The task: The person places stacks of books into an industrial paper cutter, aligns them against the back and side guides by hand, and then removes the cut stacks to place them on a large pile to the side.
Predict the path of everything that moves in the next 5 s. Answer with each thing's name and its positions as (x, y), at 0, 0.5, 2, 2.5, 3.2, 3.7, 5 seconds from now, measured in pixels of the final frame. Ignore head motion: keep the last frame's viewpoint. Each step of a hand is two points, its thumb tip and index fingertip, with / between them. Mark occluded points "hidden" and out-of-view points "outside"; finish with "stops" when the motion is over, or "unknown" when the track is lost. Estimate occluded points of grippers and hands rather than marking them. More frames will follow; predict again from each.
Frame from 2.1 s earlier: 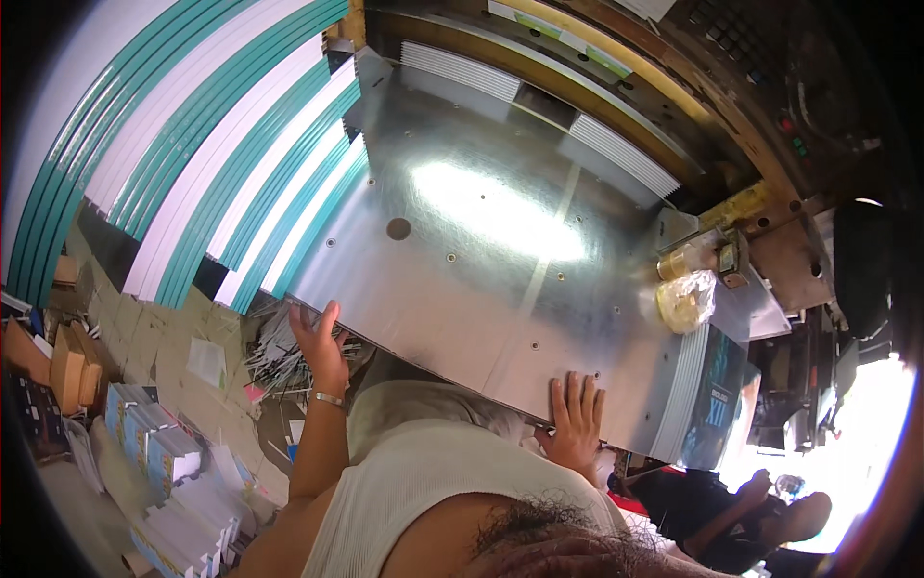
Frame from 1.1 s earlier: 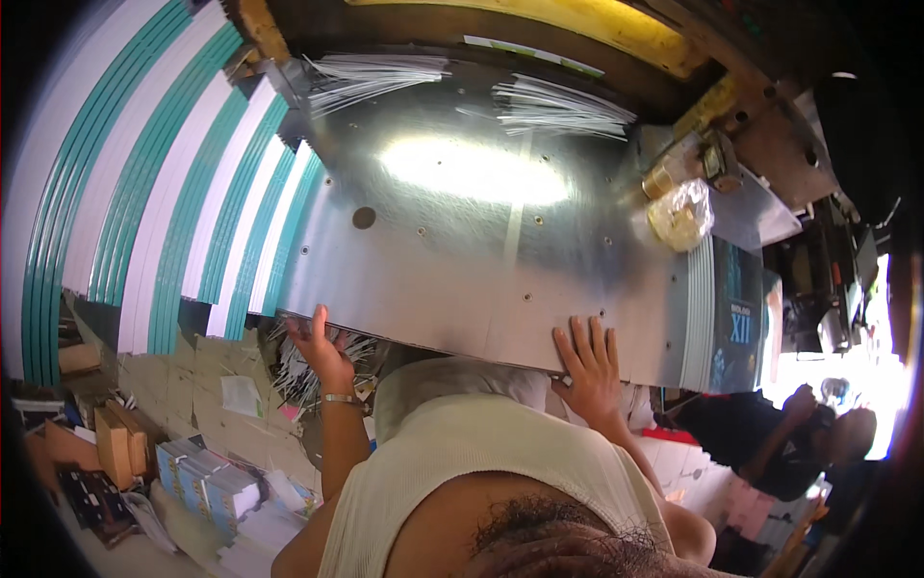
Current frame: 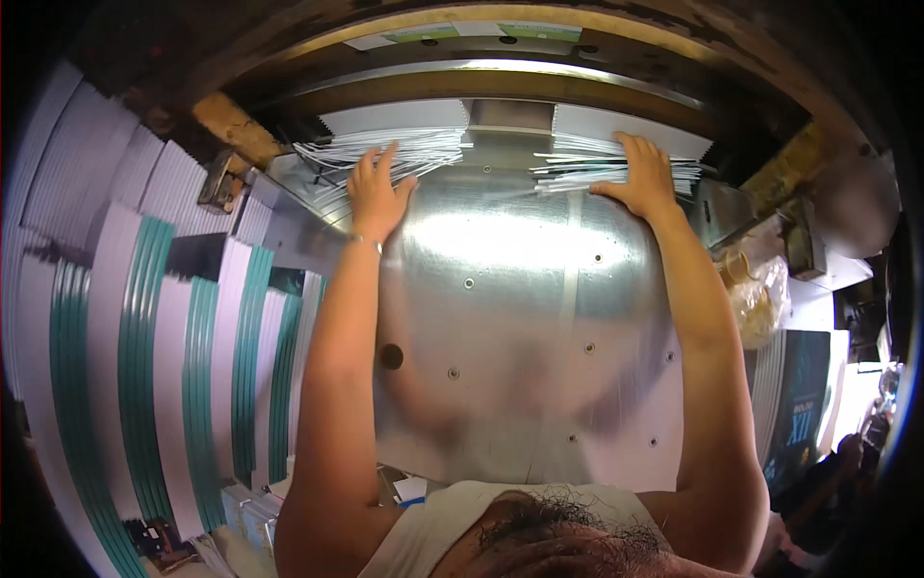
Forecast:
stack of teal biology books: (393, 118) (393, 118) (393, 118) (393, 118) (403, 109) (420, 121) (553, 405)
bunch of white paper trimmings: (387, 152) (388, 153) (348, 457) hidden hidden hidden hidden
bunch of white paper trimmings: (614, 172) (610, 158) (347, 460) hidden hidden hidden hidden
left hand: (412, 179)/(393, 147) (429, 159)/(404, 144) (328, 446)/(349, 436) (424, 436)/(400, 416) (354, 126)/(352, 117) (393, 167)/(370, 167) (550, 467)/(513, 409)
right hand: (597, 186)/(618, 135) (596, 171)/(614, 146) (494, 463)/(454, 433) (524, 324)/(529, 255) (468, 163)/(498, 93) (498, 159)/(516, 115) (567, 440)/(577, 391)

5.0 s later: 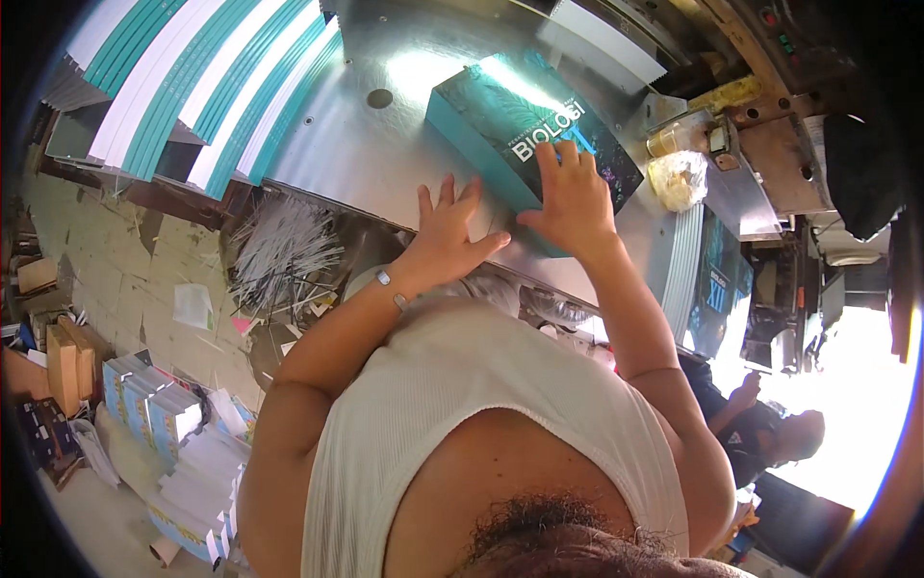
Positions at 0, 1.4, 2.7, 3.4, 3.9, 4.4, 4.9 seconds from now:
stack of teal biology books: (531, 144) (449, 193) (492, 151) (495, 145) (517, 51) hidden hidden
left hand: (503, 241)/(470, 185) (305, 203)/(320, 205) (397, 198)/(371, 116) (393, 196)/(388, 185) (364, 260)/(256, 114) unknown
right hand: (522, 214)/(544, 155) (520, 137)/(517, 134) (584, 208)/(587, 160) (545, 214)/(550, 192) (618, 156)/(647, 120) unknown

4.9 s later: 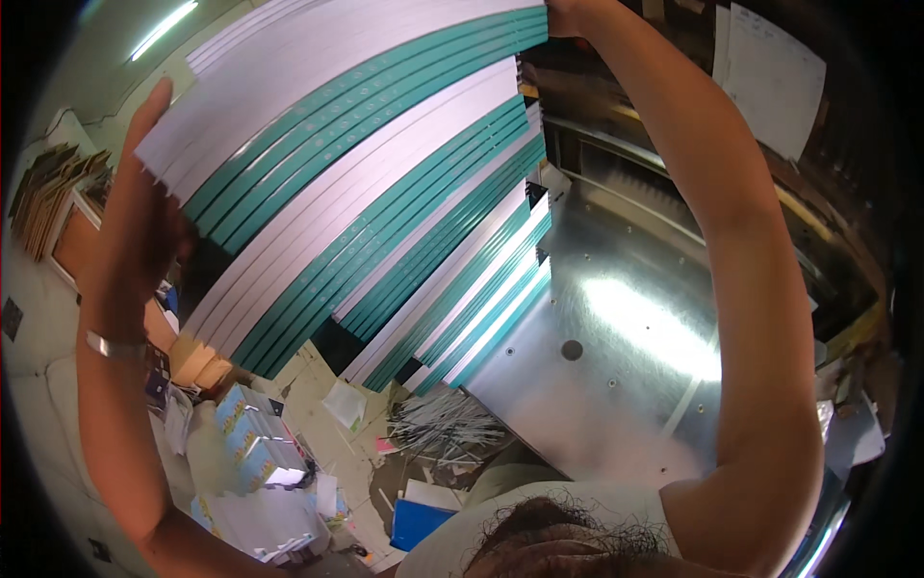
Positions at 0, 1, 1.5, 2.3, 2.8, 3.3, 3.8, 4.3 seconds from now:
stack of teal biology books: (346, 94) (495, 47) stops
stack of teal biology books: (766, 306) (762, 279) (755, 277) (727, 354) (695, 380) (689, 376) (716, 375) (647, 402)
left hand: (189, 115)/(228, 122) (689, 331)/(682, 284) (725, 244)/(713, 238) (590, 309)/(596, 308) (656, 478)/(648, 416) (656, 477)/(650, 413) (655, 476)/(653, 415) (472, 410)/(467, 398)
right hand: outside (780, 292)/(809, 314) (767, 309)/(767, 317) (732, 405)/(719, 389) (677, 395)/(716, 351) (684, 428)/(706, 377) (804, 322)/(809, 290) (711, 371)/(709, 364)

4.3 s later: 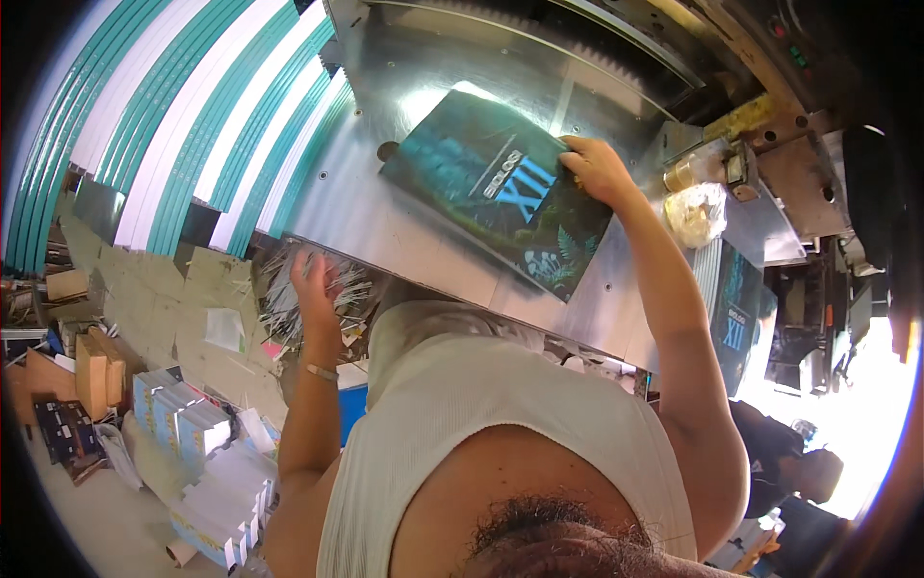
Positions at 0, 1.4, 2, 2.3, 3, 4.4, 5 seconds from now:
stack of teal biology books: (498, 191) (496, 202) (523, 70) hidden hidden hidden hidden
stack of teal biology books: (729, 318) (729, 318) (729, 318) (729, 318) hidden (680, 319) (595, 267)
left hand: (310, 259)/(306, 251) (390, 247)/(395, 243) (336, 328)/(233, 213) unknown
right hand: (567, 150)/(563, 146) (574, 255)/(575, 223) (641, 168)/(653, 130) unknown

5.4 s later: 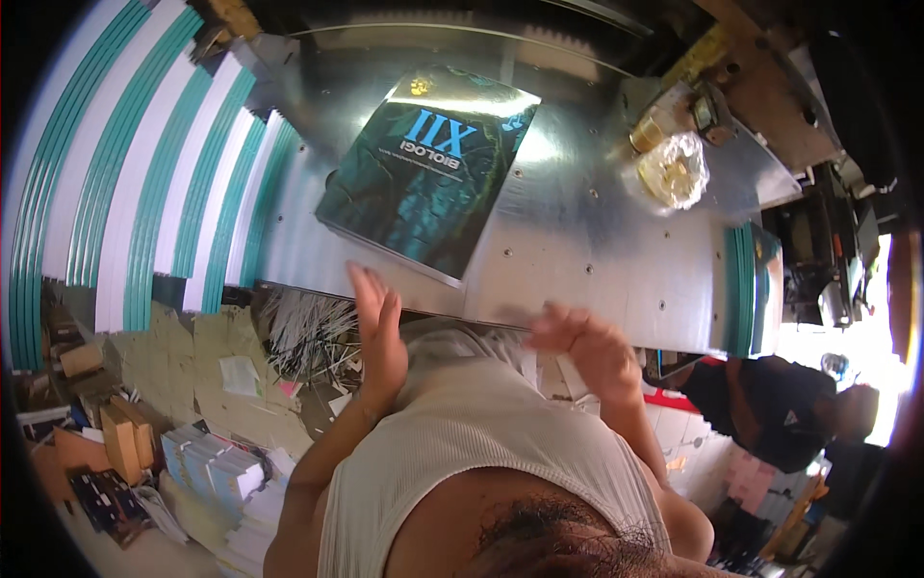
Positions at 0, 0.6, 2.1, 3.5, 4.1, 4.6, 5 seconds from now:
stack of teal biology books: (430, 171) (435, 51) (453, 17) stops
left hand: (387, 294)/(360, 264) (395, 86)/(369, 76) (411, 10)/(391, 2) outside/(411, 6) outside/(422, 10) (482, 1)/(424, 10) (483, 0)/(424, 11)
right hand: (630, 370)/(557, 307) (520, 41)/(536, 34) (495, 14)/(519, 5) stops

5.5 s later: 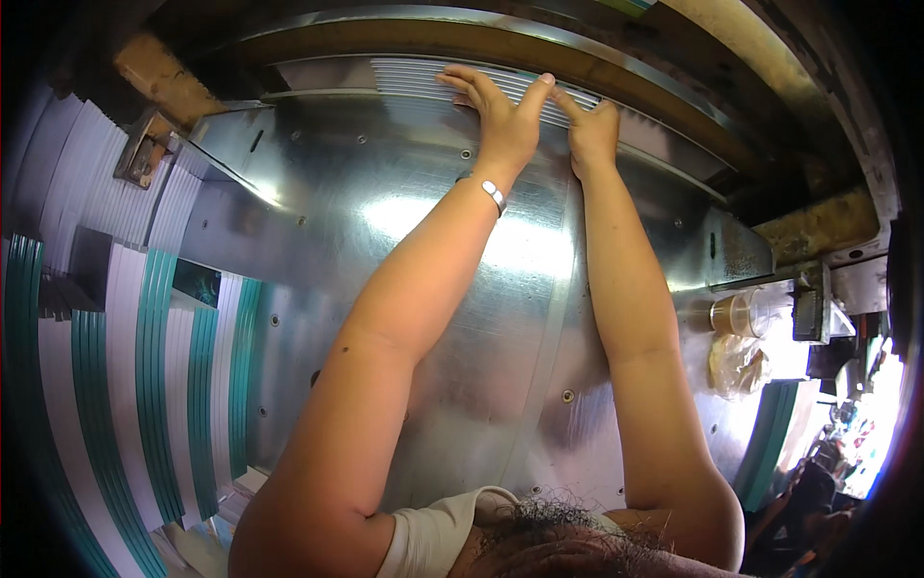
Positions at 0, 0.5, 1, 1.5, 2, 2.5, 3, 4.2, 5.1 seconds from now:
bunch of white paper trimmings: hidden hidden hidden hidden hidden hidden hidden (458, 146) (350, 522)
left hand: (544, 70)/(447, 68) (536, 73)/(447, 66) (355, 475)/(312, 441) (311, 456)/(282, 437) (309, 453)/(271, 432) (310, 456)/(273, 434) (306, 453)/(270, 434) (305, 465)/(271, 448) (342, 481)/(350, 462)
right hand: (548, 85)/(570, 94) (549, 90)/(580, 88) (552, 525)/(588, 476) (563, 519)/(583, 493) (569, 515)/(590, 486) (571, 514)/(592, 485) (565, 517)/(586, 490) (475, 293)/(483, 223) (378, 509)/(363, 506)

